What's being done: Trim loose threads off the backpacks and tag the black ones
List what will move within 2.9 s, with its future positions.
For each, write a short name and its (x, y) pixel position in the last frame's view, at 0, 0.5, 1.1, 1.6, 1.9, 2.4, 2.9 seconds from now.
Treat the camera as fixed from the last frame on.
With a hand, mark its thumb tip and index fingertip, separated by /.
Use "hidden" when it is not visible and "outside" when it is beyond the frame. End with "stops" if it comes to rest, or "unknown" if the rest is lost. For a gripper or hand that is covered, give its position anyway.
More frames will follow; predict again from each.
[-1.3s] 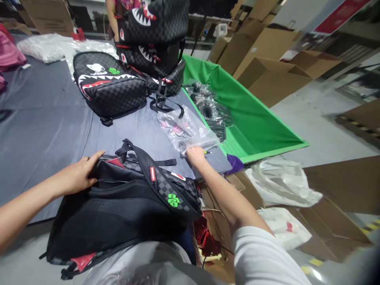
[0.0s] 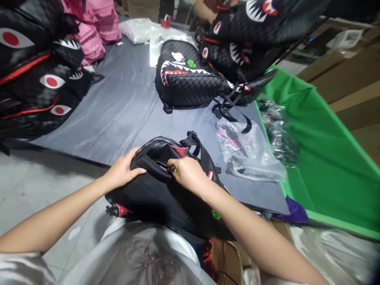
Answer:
black checkered backpack with red corners: (166, 194) (165, 192) (164, 192) (164, 196) (165, 192) (170, 199) (178, 198)
green-handled trimming tool: (173, 169) (154, 159) (153, 156) (153, 162) (164, 159) (182, 155) (218, 167)
right hand: (174, 169)/(167, 169) (155, 159)/(149, 156) (152, 157)/(151, 159) (150, 164)/(149, 164) (161, 163)/(154, 158) (155, 162)/(156, 164) (183, 171)/(181, 174)

